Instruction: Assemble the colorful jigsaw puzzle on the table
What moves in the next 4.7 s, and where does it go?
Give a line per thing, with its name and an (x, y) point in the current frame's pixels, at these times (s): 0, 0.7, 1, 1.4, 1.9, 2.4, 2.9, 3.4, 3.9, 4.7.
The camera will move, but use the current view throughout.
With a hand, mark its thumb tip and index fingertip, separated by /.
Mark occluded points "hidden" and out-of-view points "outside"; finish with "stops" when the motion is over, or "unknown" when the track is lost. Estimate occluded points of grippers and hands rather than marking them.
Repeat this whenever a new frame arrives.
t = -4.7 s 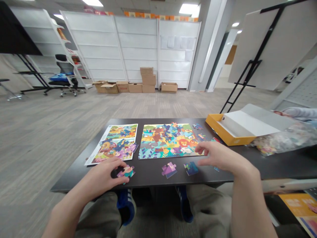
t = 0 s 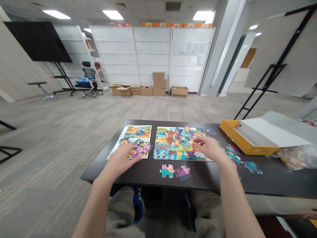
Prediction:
pink-purple patterned puzzle piece: (134, 153) (148, 169) (148, 169) (148, 165) (166, 149) (183, 139) (178, 141) (172, 143) (172, 150) (178, 142)
purple puzzle piece with dark blue edge: (147, 149) (147, 149) (147, 149) (147, 149) (148, 148) (149, 148) (147, 145) (160, 139) (161, 141) (162, 141)
left hand: (140, 156)/(138, 149) (149, 177)/(150, 166) (150, 177)/(151, 162) (151, 169)/(149, 163) (166, 150)/(159, 147) (146, 145)/(147, 141) (149, 147)/(149, 142) (162, 140)/(155, 138) (162, 139)/(157, 139) (164, 141)/(161, 140)
right hand: (194, 143)/(193, 146) (192, 142)/(192, 144) (195, 141)/(194, 143) (195, 142)/(194, 143) (173, 151)/(172, 150) (181, 140)/(187, 146) (178, 143)/(184, 148) (172, 145)/(177, 149) (171, 149)/(174, 153) (179, 142)/(179, 144)

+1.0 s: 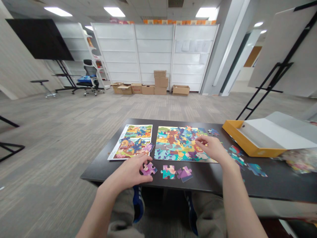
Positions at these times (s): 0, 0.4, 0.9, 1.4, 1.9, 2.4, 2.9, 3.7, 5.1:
pink-purple patterned puzzle piece: (149, 169) (149, 166) (168, 149) (185, 139) (180, 141) (174, 144) (174, 151) (180, 143) (173, 148)
purple puzzle piece with dark blue edge: (149, 147) (149, 147) (149, 147) (150, 147) (148, 144) (161, 140) (162, 141) (163, 141) (169, 140)
left hand: (150, 177)/(152, 163) (152, 170)/(150, 163) (167, 151)/(161, 148) (147, 145)/(148, 141) (150, 147)/(150, 142) (163, 141)/(157, 138) (164, 140)/(158, 139) (166, 142)/(163, 141) (174, 141)/(173, 136)
right hand: (197, 142)/(196, 144) (198, 142)/(196, 144) (175, 152)/(174, 151) (183, 140)/(189, 146) (180, 144)/(186, 149) (174, 146)/(179, 150) (173, 150)/(176, 154) (181, 143)/(181, 144) (173, 150)/(177, 143)

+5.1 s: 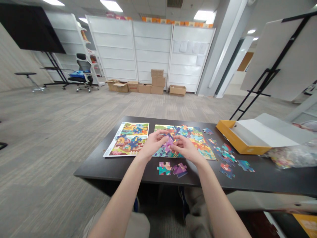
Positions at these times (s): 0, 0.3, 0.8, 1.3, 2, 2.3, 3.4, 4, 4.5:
blue and green puzzle piece: (197, 129) (197, 129) (197, 129) (197, 129) (197, 129) (197, 129) (197, 129) (211, 131) (218, 129)
pink-purple patterned puzzle piece: (169, 145) (173, 144) (176, 141) (173, 143) (173, 145) (173, 149) (173, 144) (198, 138) (199, 140)
purple puzzle piece with dark blue edge: (166, 138) (168, 141) (163, 143) (165, 142) (165, 144) (165, 147) (167, 144) (192, 138) (193, 140)
left hand: (171, 139)/(170, 134) (173, 145)/(173, 137) (169, 144)/(166, 140) (170, 145)/(168, 139) (171, 146)/(167, 144) (171, 145)/(168, 145) (172, 140)/(169, 139) (195, 135)/(195, 135) (195, 135)/(195, 139)
right hand: (169, 147)/(173, 141) (172, 142)/(174, 146) (179, 139)/(180, 143) (175, 141)/(177, 146) (179, 143)/(178, 146) (182, 149)/(181, 150) (199, 142)/(200, 137) (213, 133)/(214, 133) (220, 131)/(220, 130)

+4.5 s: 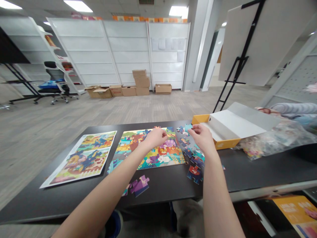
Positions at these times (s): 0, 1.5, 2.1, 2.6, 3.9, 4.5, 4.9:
blue and green puzzle piece: (188, 128) (168, 133) (167, 134) hidden hidden hidden hidden
pink-purple patterned puzzle piece: (170, 143) (170, 143) (171, 144) (172, 143) (172, 135) stops
purple puzzle piece with dark blue edge: (164, 143) (164, 143) (165, 143) (166, 143) (168, 136) stops
left hand: (165, 138)/(166, 142) (163, 135)/(168, 129) (164, 138)/(167, 133) (147, 142)/(150, 136) (169, 137)/(169, 136) (173, 137)/(173, 133) (172, 137)/(172, 132)
right hand: (188, 129)/(190, 129) (173, 142)/(172, 142) (173, 142)/(172, 143) (175, 142)/(174, 143) stops

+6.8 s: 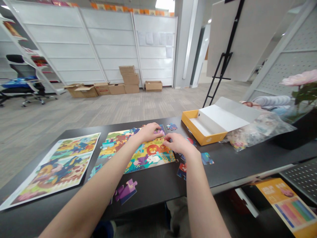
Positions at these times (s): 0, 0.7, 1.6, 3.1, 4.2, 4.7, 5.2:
purple puzzle piece with straight blue border: (126, 191) (126, 191) (126, 191) (131, 190) (129, 158) (118, 158) (123, 154)
left hand: (163, 134)/(162, 131) (155, 138)/(156, 134) (159, 135)/(159, 135) (126, 204)/(126, 191) (124, 155)/(127, 150) (111, 161)/(115, 154) (112, 160)/(117, 151)
right hand: (165, 143)/(164, 143) (164, 141)/(162, 138) (163, 142)/(162, 140) (162, 143)/(161, 142) (126, 164)/(131, 155) (119, 155)/(120, 150) (124, 148)/(126, 143)

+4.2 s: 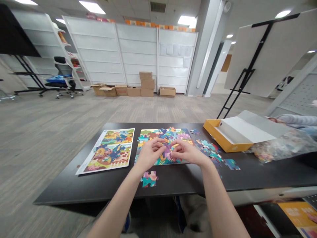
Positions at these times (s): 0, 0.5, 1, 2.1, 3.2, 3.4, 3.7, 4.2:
purple puzzle piece with straight blue border: (167, 151) (159, 150) (164, 147) (192, 144) (185, 144) (183, 145) (183, 145) (185, 143)
left hand: (166, 148)/(166, 144) (157, 151)/(157, 146) (159, 150)/(160, 144) (163, 150)/(165, 148) (161, 158)/(162, 157) (160, 157)/(161, 157) (161, 158)/(162, 158) (164, 158)/(164, 158)
right hand: (169, 155)/(169, 149) (162, 147)/(161, 144) (166, 142)/(166, 139) (196, 142)/(193, 139) (190, 143)/(185, 139) (189, 145)/(183, 142) (190, 145)/(184, 142) (193, 143)/(187, 140)

